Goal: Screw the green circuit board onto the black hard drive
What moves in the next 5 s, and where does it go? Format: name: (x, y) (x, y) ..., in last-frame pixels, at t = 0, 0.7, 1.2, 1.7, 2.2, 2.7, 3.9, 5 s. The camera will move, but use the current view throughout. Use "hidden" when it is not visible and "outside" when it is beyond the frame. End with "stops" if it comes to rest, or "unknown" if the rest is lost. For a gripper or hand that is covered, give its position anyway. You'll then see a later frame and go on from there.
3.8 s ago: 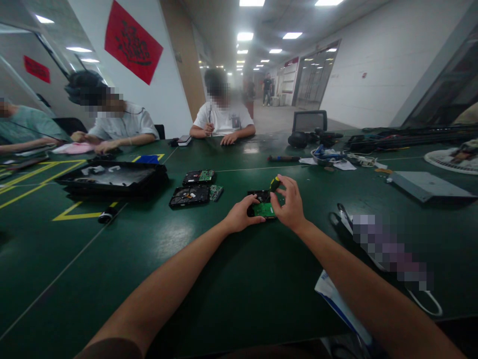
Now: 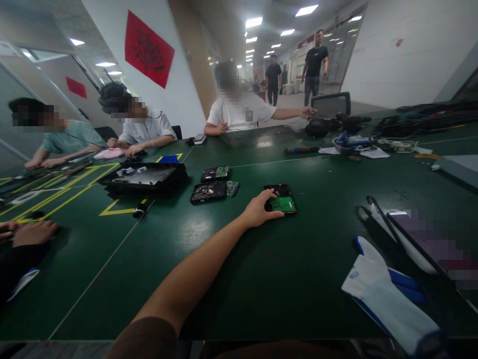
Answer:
yellow and black screwdriver: hidden hidden hidden (352, 143) (315, 174) (313, 173) (306, 177) (301, 180)

